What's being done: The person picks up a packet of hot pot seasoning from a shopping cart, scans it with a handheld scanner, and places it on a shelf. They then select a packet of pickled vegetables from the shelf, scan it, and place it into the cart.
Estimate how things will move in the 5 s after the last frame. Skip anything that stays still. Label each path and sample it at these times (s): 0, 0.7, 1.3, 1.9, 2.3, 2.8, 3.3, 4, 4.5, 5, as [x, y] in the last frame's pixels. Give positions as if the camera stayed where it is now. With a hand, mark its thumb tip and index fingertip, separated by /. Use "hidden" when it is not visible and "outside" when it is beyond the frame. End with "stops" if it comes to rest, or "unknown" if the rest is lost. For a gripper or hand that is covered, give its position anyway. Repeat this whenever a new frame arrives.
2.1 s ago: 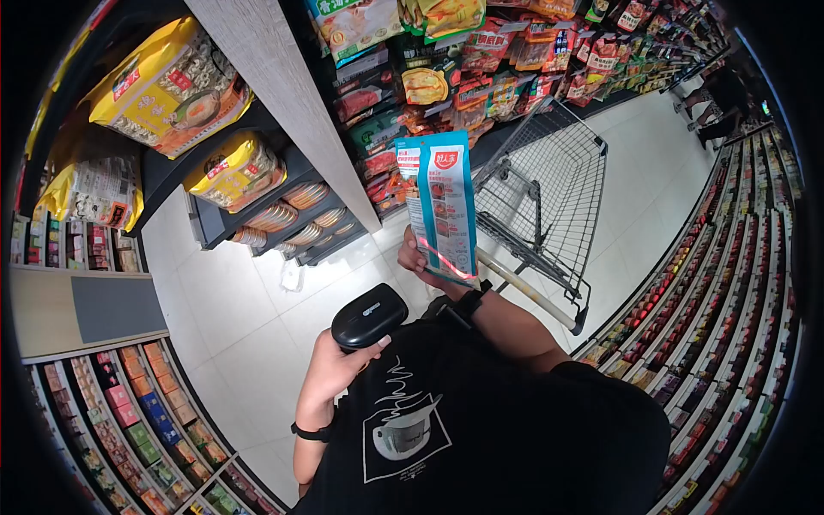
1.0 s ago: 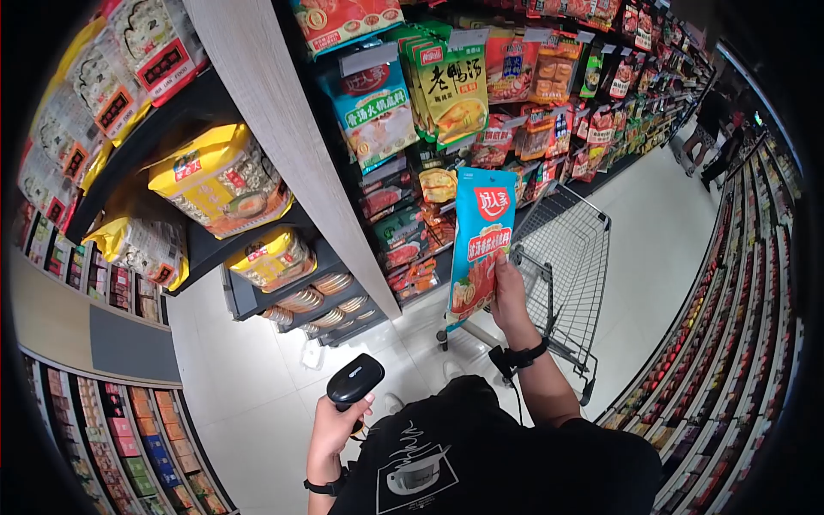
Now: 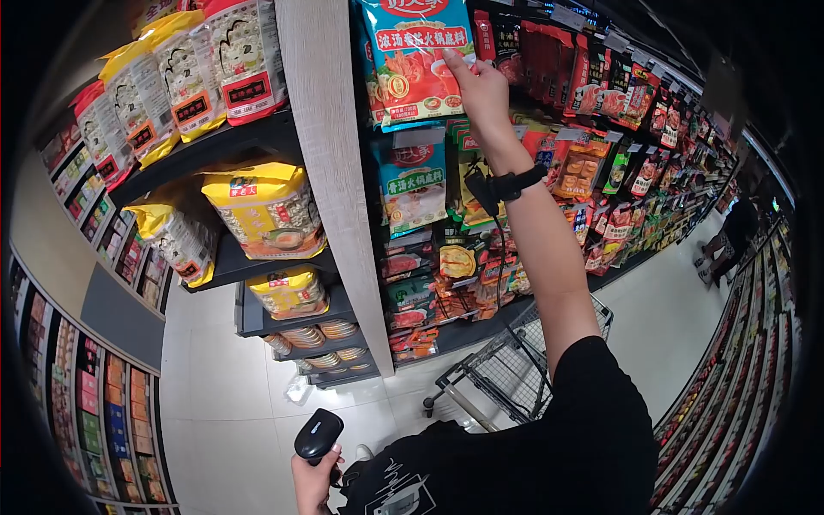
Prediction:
teal and red hot pot seasoning packet: [420, 54] [409, 49] [414, 49] [442, 29] [432, 30] [415, 56] [410, 54] [415, 52] [422, 50] [409, 53]
right hand: [447, 55]/[444, 65] [434, 48]/[427, 60] [437, 49]/[429, 61] [470, 31]/[467, 9] [463, 32]/[449, 23] [443, 59]/[437, 31] [400, 42]/[414, 8] [408, 18]/outside [408, 13]/[417, 0] [394, 46]/[410, 2]

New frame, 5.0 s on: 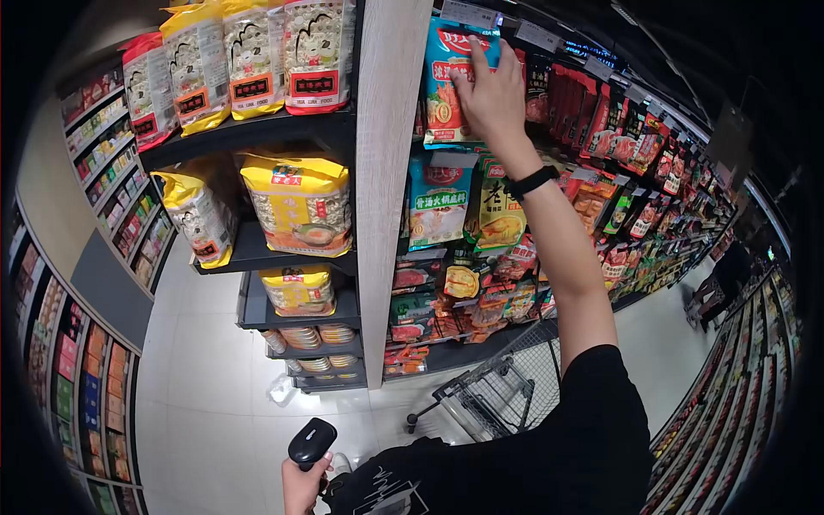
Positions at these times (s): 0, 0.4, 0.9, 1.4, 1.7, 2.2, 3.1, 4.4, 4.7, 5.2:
black handheld barcode scanner: [312, 442] [302, 445] [287, 448] [306, 433] [341, 433] [415, 426] [499, 411] [580, 356] [597, 346] [611, 337]
wire shopping cart: [502, 384] [502, 384] [502, 384] [502, 384] [524, 414] [537, 420] [603, 403] [646, 331] [659, 324] [678, 329]
left hand: [326, 458]/[323, 457] [317, 464]/[314, 462] [302, 464]/[299, 463] [312, 452]/[311, 449] [341, 452]/[337, 449] [403, 438]/[415, 424] [488, 419]/[501, 411] [573, 359]/[578, 354] [590, 348]/[595, 345] [606, 335]/[613, 333]
right hand: [453, 73]/[474, 37] [422, 87]/[443, 47] [430, 136]/[448, 102] [501, 417]/[512, 407] [489, 476]/[508, 466] [485, 497]/[488, 499] [521, 477]/[520, 477] [599, 414]/[598, 418] [612, 401]/[611, 405] [632, 386]/[631, 388]

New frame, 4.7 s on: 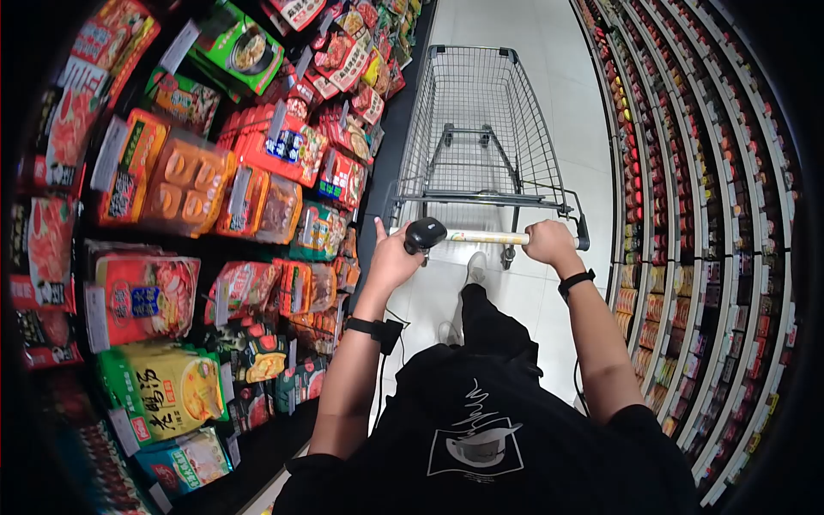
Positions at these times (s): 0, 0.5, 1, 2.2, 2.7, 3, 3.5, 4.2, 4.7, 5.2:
black handheld barcode scanner: [425, 234] [432, 182] [442, 123] [456, 16] outside outside outside outside outside outside
wire shopping cart: [475, 142] [513, 70] [496, 28] outside outside outside outside outside outside outside
left hand: [420, 256]/[422, 235] [419, 199]/[427, 170] [431, 134]/[432, 129] [448, 20]/[449, 19] outside outside outside outside outside outside
right hand: [528, 244]/[532, 244] [536, 184]/[536, 184] [536, 131]/[538, 133] [523, 27]/[525, 28] [521, 4]/[522, 6] outside outside outside outside outside

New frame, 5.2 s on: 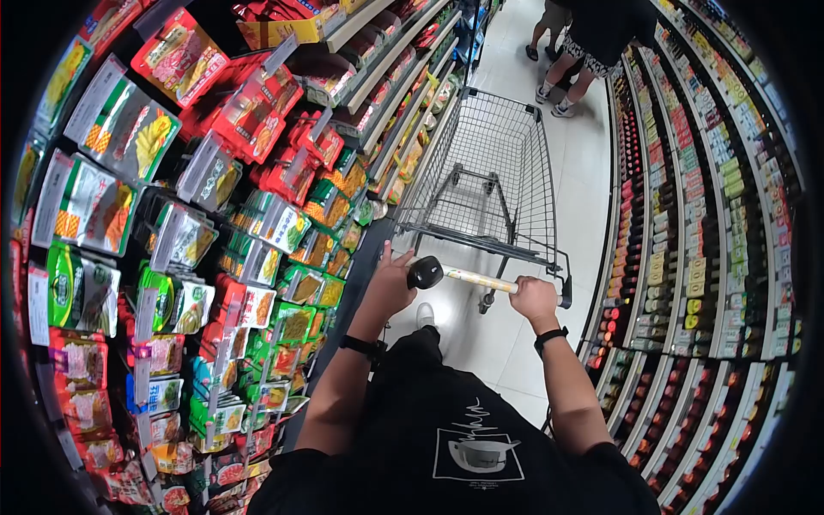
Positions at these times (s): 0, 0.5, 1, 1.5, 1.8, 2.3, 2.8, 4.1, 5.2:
black handheld barcode scanner: [425, 273] [443, 224] [464, 187] [440, 214] [401, 221] [356, 240] [373, 229] [386, 269] [401, 259]
wire shopping cart: [487, 184] [499, 129] [525, 99] [520, 87] [494, 75] stops
left hand: [412, 290]/[410, 279] [426, 236]/[429, 228] [457, 205]/[457, 173] [445, 231]/[431, 203] [414, 240]/[395, 211] [367, 257]/[350, 232] [391, 244]/[368, 224] [409, 281]/[382, 268] [420, 273]/[393, 258]
right hand: [515, 290]/[520, 288] [528, 242]/[532, 242] [541, 215]/[546, 213] [521, 182]/[523, 175] [449, 114]/[446, 109] [385, 56]/[381, 55] outside outside outside

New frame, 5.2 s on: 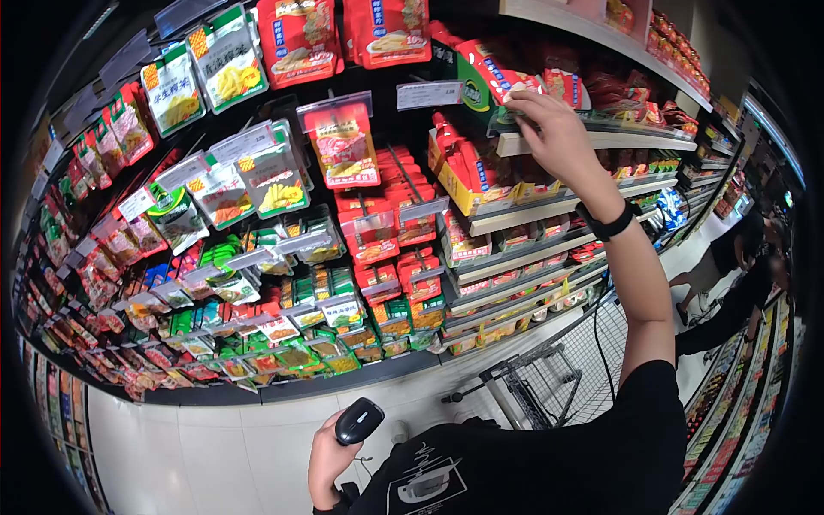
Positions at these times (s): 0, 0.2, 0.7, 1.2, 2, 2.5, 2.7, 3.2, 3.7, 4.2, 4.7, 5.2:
black handheld barcode scanner: [359, 421] [364, 418] [365, 418] [354, 424] [362, 432] [417, 395] [438, 386] [414, 391] [408, 410] [429, 431] [462, 465] [459, 470]
wire shopping cart: [551, 371] [551, 371] [551, 371] [551, 371] [551, 371] [575, 368] [581, 370] [575, 378] [570, 376] [575, 371] [577, 377] [583, 370]
left hand: [359, 439]/[356, 416] [363, 437]/[362, 413] [364, 437]/[361, 412] [355, 442]/[351, 417] [362, 449]/[359, 425] [409, 409]/[415, 387] [427, 401]/[437, 378] [402, 404]/[416, 382] [395, 420]/[414, 401] [417, 445]/[430, 428] [453, 480]/[464, 461] [451, 485]/[460, 466]
right hand: [524, 118]/[514, 104] [526, 129]/[512, 103] [526, 131]/[510, 103] [524, 136]/[509, 105] [533, 225]/[514, 207] [498, 398]/[504, 378] [499, 419]/[509, 398] [523, 456]/[534, 451] [528, 452]/[531, 456] [522, 446]/[526, 447] [525, 437]/[530, 438] [526, 420]/[534, 419]

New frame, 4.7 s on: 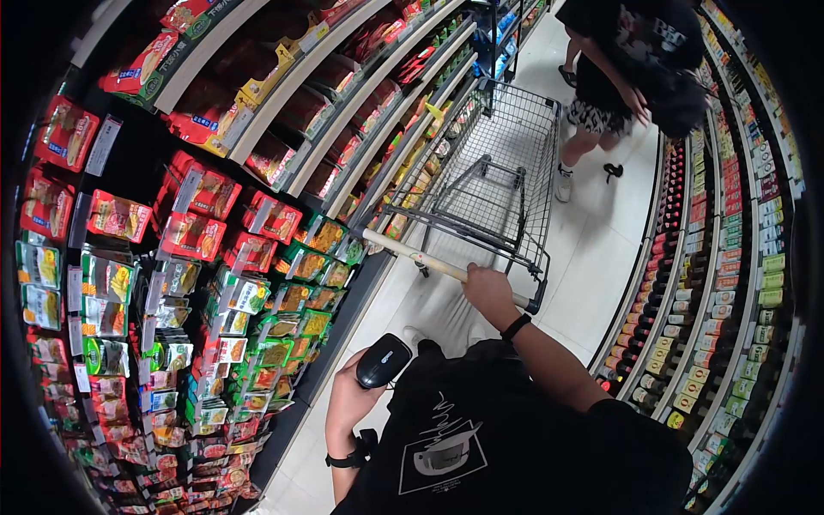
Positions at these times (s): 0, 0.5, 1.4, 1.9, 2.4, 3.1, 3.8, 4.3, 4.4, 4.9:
black handheld barcode scanner: [382, 362] [387, 366] [341, 253] [335, 221] [351, 210] [345, 260] [341, 275] [343, 265] [340, 261] [344, 297]
wire shopping cart: [484, 183] [486, 172] [496, 131] [492, 120] stops
left hand: [385, 381]/[381, 356] [392, 386]/[385, 362] [342, 272]/[340, 255] [342, 233]/[335, 224] [362, 223]/[351, 208] [359, 272]/[345, 259] [354, 286]/[340, 275] [355, 280]/[340, 265] [352, 276]/[337, 260] [358, 310]/[342, 298]
right hand: [465, 280]/[473, 277] [445, 265]/[456, 257] [500, 204]/[510, 203] [482, 142]/[489, 137] [396, 39]/[390, 26] [376, 41]/[373, 38] [384, 36]/[368, 35] [343, 90]/[325, 92] [323, 104]/[312, 105] [301, 100]/[293, 96]

